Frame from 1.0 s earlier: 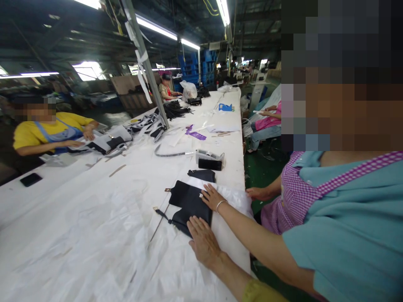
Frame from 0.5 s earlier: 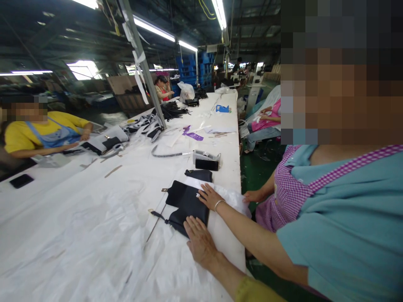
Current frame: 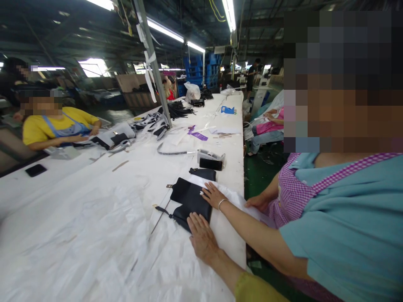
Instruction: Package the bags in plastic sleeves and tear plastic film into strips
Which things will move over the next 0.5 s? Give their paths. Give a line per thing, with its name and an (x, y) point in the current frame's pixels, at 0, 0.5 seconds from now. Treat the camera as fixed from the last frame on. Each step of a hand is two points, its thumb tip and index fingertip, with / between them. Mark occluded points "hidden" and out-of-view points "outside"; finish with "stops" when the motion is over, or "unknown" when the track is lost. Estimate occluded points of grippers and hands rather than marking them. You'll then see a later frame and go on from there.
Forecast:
left hand: (202, 258)/(203, 237) (207, 237)/(206, 216)
right hand: (190, 238)/(186, 218) (207, 196)/(199, 185)

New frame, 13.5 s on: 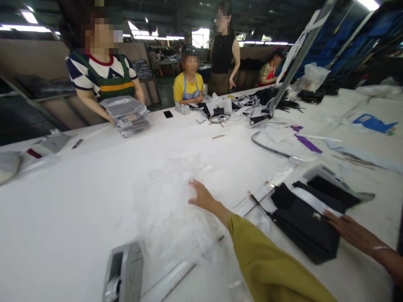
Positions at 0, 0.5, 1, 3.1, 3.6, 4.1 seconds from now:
translucent plastic film strip: hidden (222, 264) outside outside outside (286, 271)
right hand: (190, 203)/(191, 183) (232, 288)/(226, 261) outside unknown

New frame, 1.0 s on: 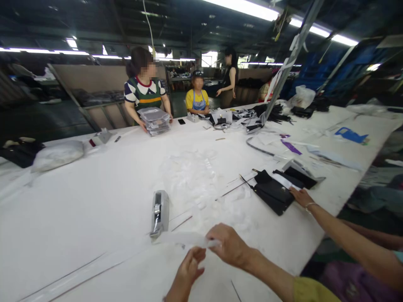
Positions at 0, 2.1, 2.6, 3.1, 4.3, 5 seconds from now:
translucent plastic film strip: (186, 240) (205, 301) (217, 267) (253, 205) (276, 215) (277, 212)
right hand: (209, 245)/(208, 244) (314, 301)/(310, 295) outside (310, 245)/(310, 245) unknown

